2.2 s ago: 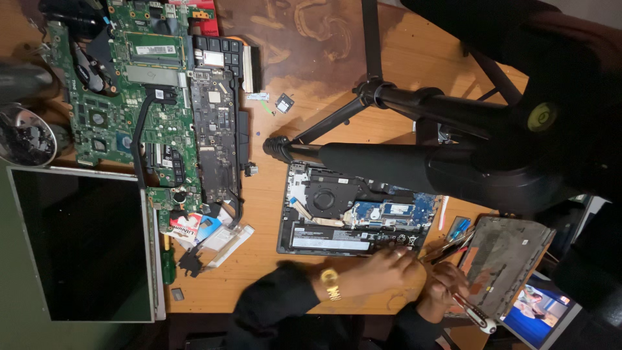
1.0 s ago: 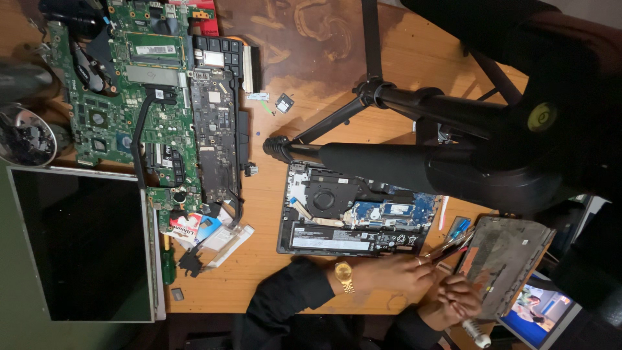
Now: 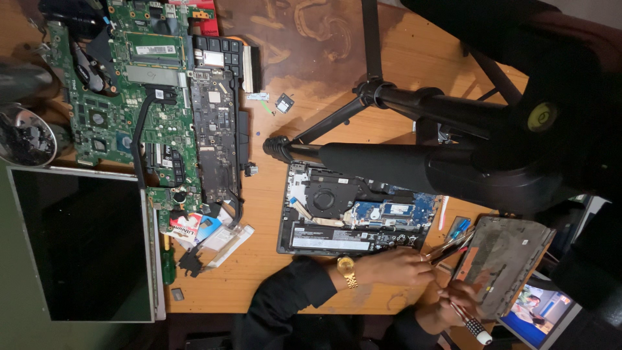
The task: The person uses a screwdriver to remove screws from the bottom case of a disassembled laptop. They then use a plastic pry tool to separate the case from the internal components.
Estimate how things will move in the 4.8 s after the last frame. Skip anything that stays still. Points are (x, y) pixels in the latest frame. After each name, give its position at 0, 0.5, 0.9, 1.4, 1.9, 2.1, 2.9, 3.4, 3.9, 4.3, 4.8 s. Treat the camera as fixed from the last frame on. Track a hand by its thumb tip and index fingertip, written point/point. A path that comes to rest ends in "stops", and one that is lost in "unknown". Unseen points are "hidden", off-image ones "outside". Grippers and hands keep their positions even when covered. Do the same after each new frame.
screwdriver with stars-and-stripes handle: (464, 315) (461, 315) (498, 322) (525, 322) (508, 314) (487, 311) (410, 307) (418, 304) (383, 307) (375, 303) (365, 306)
left hand: (424, 273)/(429, 273) (421, 273)/(427, 274) (428, 261)/(438, 262) (536, 286)/(557, 300) (447, 282)/(460, 275) (393, 276)/(400, 269) (349, 270)/(350, 269) (354, 269)/(355, 269) (318, 252)/(323, 243) stops
right hand: (444, 299)/(454, 291) (447, 301)/(443, 293) (468, 312)/(461, 300) (486, 320)/(480, 308) (513, 321)/(508, 311) (484, 319)/(477, 309) (401, 305)/(397, 298) (397, 296)/(393, 288) (379, 292)/(363, 270) (351, 288)/(355, 284) (366, 288)/(365, 291)

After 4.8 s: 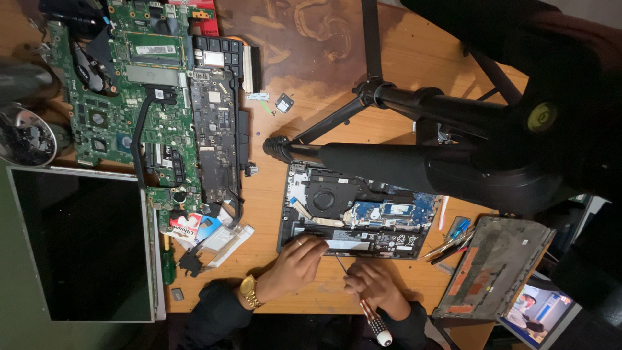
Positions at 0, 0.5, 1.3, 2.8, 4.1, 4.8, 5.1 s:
screwdriver with stars-and-stripes handle: (365, 306) (362, 303) (359, 310) (357, 311) (510, 308) (491, 306) (407, 292)
left hand: (319, 253)/(323, 247) (342, 278)/(338, 270) (341, 279)/(339, 273) (340, 280)/(343, 271) (435, 265)/(436, 252) (447, 282)/(445, 278) (338, 267)/(339, 262)
right hand: (366, 288)/(365, 291) (341, 286)/(348, 275) (346, 299)/(349, 292) (341, 303)/(348, 295) (479, 318)/(477, 302) (486, 298)/(494, 285) (400, 292)/(395, 285)

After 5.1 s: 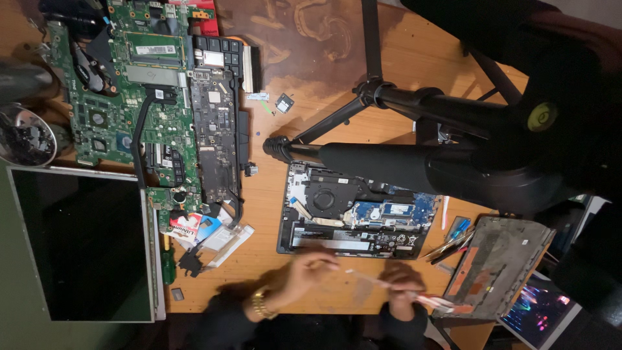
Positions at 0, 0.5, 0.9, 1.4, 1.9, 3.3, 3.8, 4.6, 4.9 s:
screwdriver with stars-and-stripes handle: (406, 292) (378, 288) (373, 291) (373, 295) (363, 286) (304, 302) (304, 302) (295, 308) (296, 308)
left hand: (337, 266)/(339, 261) (314, 258)/(315, 257) (309, 263)/(307, 261) (305, 265)/(306, 263) (300, 287)/(307, 256) (290, 270)/(288, 267) (293, 274)/(292, 268) (286, 275)/(289, 274) (286, 277)/(287, 273)
right hand: (399, 292)/(394, 285) (360, 286)/(360, 279) (380, 295)/(357, 284) (350, 296)/(351, 283) (351, 284)/(343, 276) (288, 289)/(305, 278) (294, 298)/(297, 289) (288, 304)/(287, 297) (292, 299)/(293, 294)

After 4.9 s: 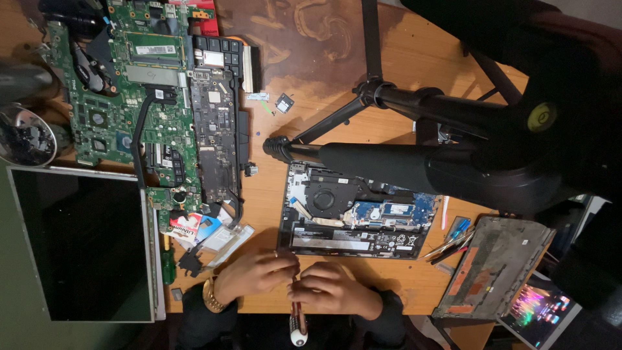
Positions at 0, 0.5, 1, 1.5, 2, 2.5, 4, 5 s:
screwdriver with stars-and-stripes handle: (296, 307) (301, 306) (299, 309) (300, 311) (505, 319) (501, 290) (413, 309) (374, 293)
left hand: (287, 276)/(288, 273) (290, 274)/(289, 272) (292, 274)/(292, 272) (291, 273)/(289, 272) (319, 270)/(324, 268) (421, 252)/(434, 244) (343, 276)/(346, 274) (304, 263)/(306, 265)
right hand: (293, 299)/(294, 294) (298, 297)/(296, 291) (292, 296)/(292, 293) (295, 299)/(295, 292) (512, 325)/(513, 314) (491, 298)/(492, 290) (396, 302)/(397, 299) (402, 304)/(359, 286)

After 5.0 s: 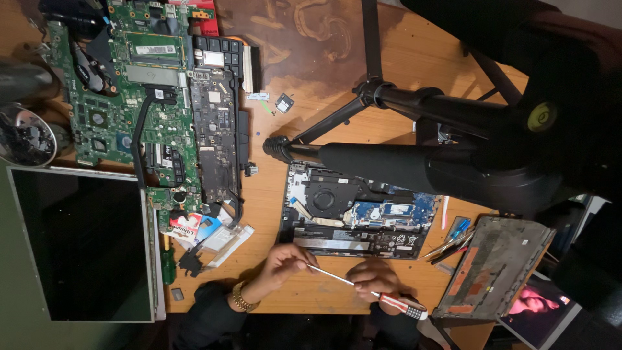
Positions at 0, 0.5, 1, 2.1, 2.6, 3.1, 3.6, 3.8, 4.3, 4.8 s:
screwdriver with stars-and-stripes handle: (375, 294) (385, 296) (387, 284) (391, 274) (377, 277) (370, 270) (372, 278) (371, 278) (371, 282) (373, 285)
left hand: (305, 264)/(307, 266) (317, 271)/(320, 271) (318, 270)/(319, 269) (322, 265)/(322, 254) (322, 261)/(323, 255) (356, 249)/(352, 242) (352, 246)/(352, 242) (351, 249)/(353, 244) (351, 246)/(355, 241) (351, 252)/(354, 245)
right hand: (403, 304)/(359, 286) (411, 307)/(366, 290) (378, 284)/(369, 280) (370, 256)/(369, 256) (361, 264)/(369, 241) (351, 253)/(356, 248) (354, 262)/(357, 257) (353, 272)/(362, 263) (358, 269)/(366, 264) (356, 274)/(361, 268)

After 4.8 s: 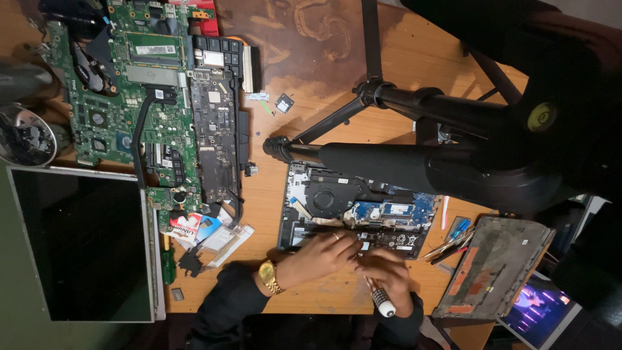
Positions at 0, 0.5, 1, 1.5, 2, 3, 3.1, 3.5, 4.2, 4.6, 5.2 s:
screwdriver with stars-and-stripes handle: (373, 285) (373, 287) (368, 283) (369, 286) (408, 311) (499, 286) (489, 286) (407, 286) (372, 286) (375, 279) (382, 279)
left hand: (351, 252)/(354, 245) (355, 252)/(354, 245) (355, 250)/(354, 245) (350, 252)/(353, 247) (361, 259)/(362, 249) (437, 267)/(441, 263) (431, 265)/(434, 260) (352, 255)/(354, 253) (310, 254)/(310, 253) (311, 252)/(311, 251) (320, 261)/(319, 258)
right hand: (356, 274)/(361, 268) (356, 273)/(358, 269) (355, 270)/(356, 267) (353, 279)/(351, 268) (415, 279)/(419, 284) (502, 297)/(505, 286) (494, 296)/(489, 286) (403, 288)/(396, 280) (358, 289)/(357, 280) (361, 283)/(359, 274) (362, 281)/(358, 271)

